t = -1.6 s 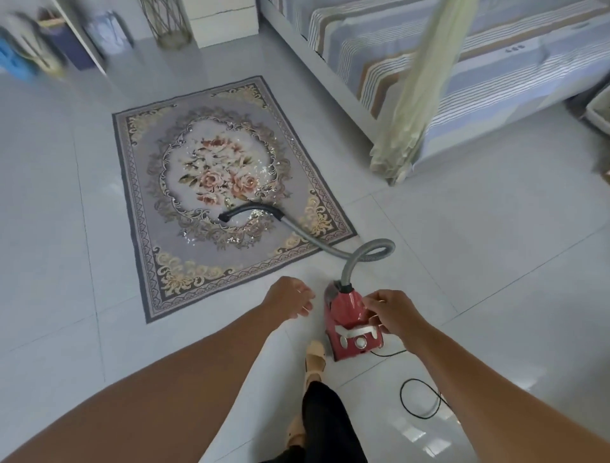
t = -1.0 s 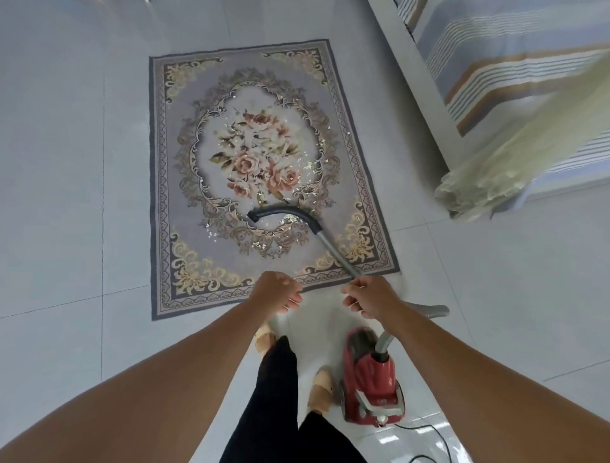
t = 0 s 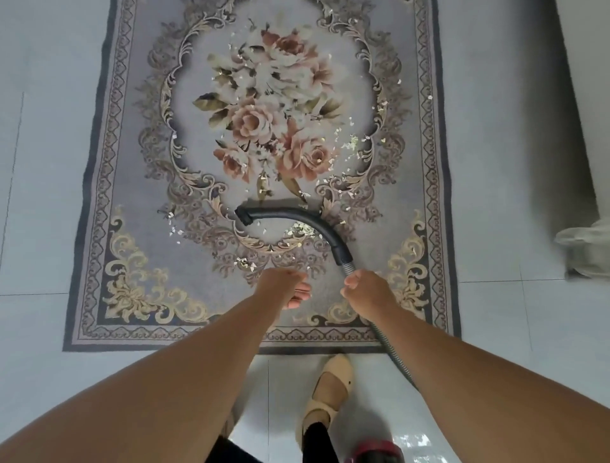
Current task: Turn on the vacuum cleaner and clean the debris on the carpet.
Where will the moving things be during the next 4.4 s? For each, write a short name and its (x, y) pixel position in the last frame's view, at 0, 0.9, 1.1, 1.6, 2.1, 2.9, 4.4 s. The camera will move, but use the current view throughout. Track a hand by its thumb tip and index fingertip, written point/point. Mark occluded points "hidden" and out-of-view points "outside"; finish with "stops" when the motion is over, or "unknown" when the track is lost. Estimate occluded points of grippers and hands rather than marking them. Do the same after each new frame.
black vacuum nozzle wand with grey hose: (305, 216) (302, 216) (298, 218) (247, 240) (241, 262) (353, 283) outside
left hand: (305, 275)/(307, 278) (307, 259)/(309, 259) (305, 254)/(306, 254) (269, 238)/(268, 244) (255, 250)/(244, 258) (372, 351)/(359, 316) outside
right hand: (348, 287)/(347, 285) (330, 252)/(349, 237) (325, 258)/(341, 244) (276, 271)/(288, 250) (264, 313)/(282, 294) (327, 445)/(360, 423) outside

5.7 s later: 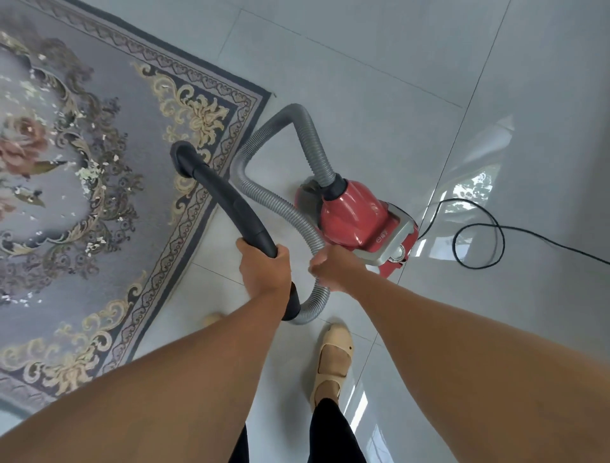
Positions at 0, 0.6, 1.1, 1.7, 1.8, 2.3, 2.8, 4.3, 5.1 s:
black vacuum nozzle wand with grey hose: (244, 220) (122, 251) outside (10, 181) (35, 163) (74, 155) (69, 152) (70, 164) (84, 162)
left hand: (279, 245)/(257, 240) (138, 235)/(140, 252) (8, 248)/(24, 262) (2, 169)/(31, 182) (24, 160)/(53, 167) (53, 159)/(78, 166) (46, 162)/(62, 157) (61, 173)/(82, 174) (76, 175)/(95, 175)
right hand: (314, 268)/(313, 267) (151, 259)/(161, 260) outside/(17, 283) (24, 199)/(44, 207) (47, 180)/(66, 188) (78, 166)/(101, 170) (62, 153)/(102, 164) (66, 169)/(100, 176) (80, 166)/(117, 177)

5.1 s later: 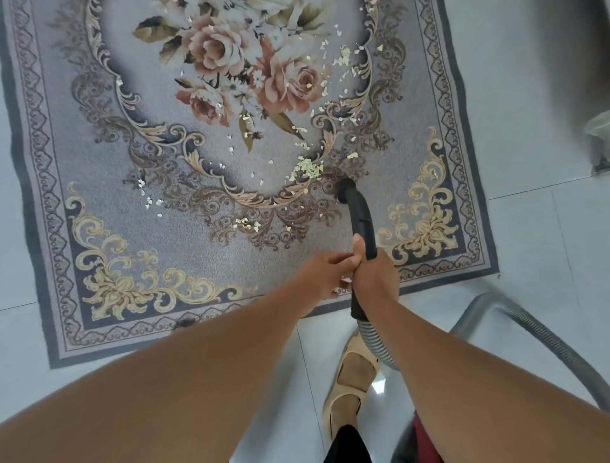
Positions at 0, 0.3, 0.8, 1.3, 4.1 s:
black vacuum nozzle wand with grey hose: (365, 234) (375, 208) (377, 205) (341, 267) (193, 258)
left hand: (359, 256)/(361, 255) (369, 232)/(370, 226) (361, 218)/(365, 223) (332, 272)/(339, 293) (201, 262)/(213, 282)
right hand: (359, 234)/(361, 256) (369, 204)/(370, 228) (368, 198)/(371, 223) (333, 267)/(341, 284) (201, 275)/(226, 284)

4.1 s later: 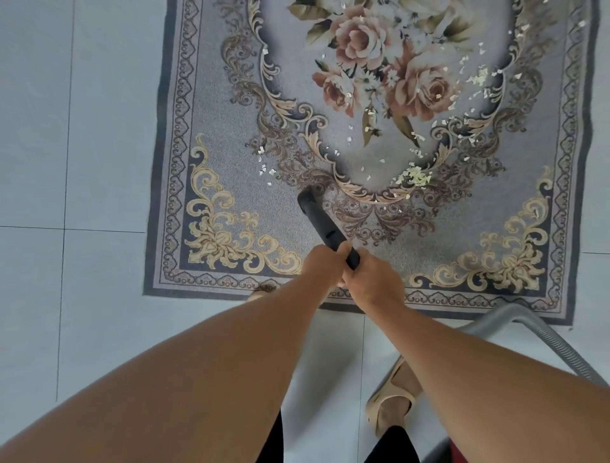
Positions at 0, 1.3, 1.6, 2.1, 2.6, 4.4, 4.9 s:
black vacuum nozzle wand with grey hose: (333, 236) (289, 205) (278, 175) (303, 193) (322, 185) (427, 115) (417, 141)
left hand: (345, 241)/(342, 262) (302, 209)/(301, 230) (287, 177)/(289, 201) (316, 195)/(318, 218) (337, 187)/(336, 213) (443, 113)/(435, 140) (429, 144)/(421, 168)
right hand: (340, 253)/(354, 267) (297, 221)/(317, 229) (288, 189)/(305, 199) (311, 204)/(332, 214) (329, 195)/(346, 208) (437, 131)/(440, 147) (428, 154)/(426, 175)

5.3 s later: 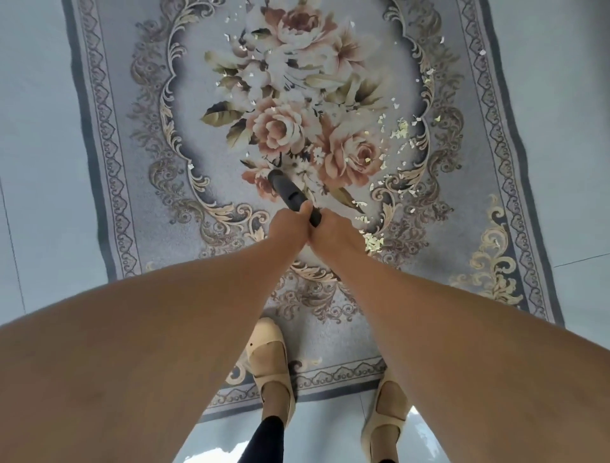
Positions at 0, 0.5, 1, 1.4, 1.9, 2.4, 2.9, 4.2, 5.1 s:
black vacuum nozzle wand with grey hose: (297, 200) (322, 222) (350, 269) (385, 309) (396, 326) (408, 325) (400, 304) (443, 313) (457, 304)
left hand: (306, 198)/(306, 225) (331, 225)/(328, 248) (363, 272)/(355, 290) (398, 313)/(390, 323) (406, 323)/(406, 347) (419, 324)/(415, 344) (413, 304)/(415, 330) (469, 309)/(467, 340) (484, 306)/(472, 326)
right hand: (308, 209)/(318, 226) (327, 234)/(343, 248) (360, 283)/(372, 293) (396, 324)/(408, 331) (409, 337)/(422, 341) (424, 338)/(436, 341) (417, 318)/(429, 320) (462, 324)/(465, 321) (482, 324)/(480, 322)

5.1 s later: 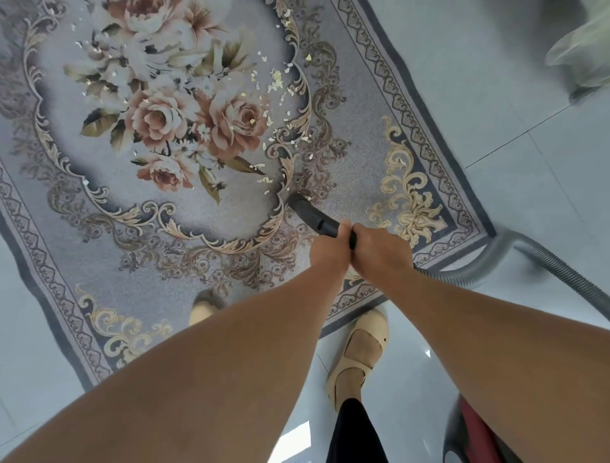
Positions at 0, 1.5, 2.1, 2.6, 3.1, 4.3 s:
black vacuum nozzle wand with grey hose: (328, 226) (266, 192) (282, 185) (283, 196) (208, 192) (265, 162)
left hand: (348, 220)/(348, 242) (282, 186)/(282, 210) (298, 179)/(299, 200) (301, 192)/(299, 209) (223, 184)/(224, 210) (282, 158)/(274, 171)
right hand: (354, 237)/(358, 237) (288, 202)/(291, 205) (301, 192)/(305, 198) (303, 206)/(307, 210) (231, 201)/(237, 205) (270, 171)/(281, 182)

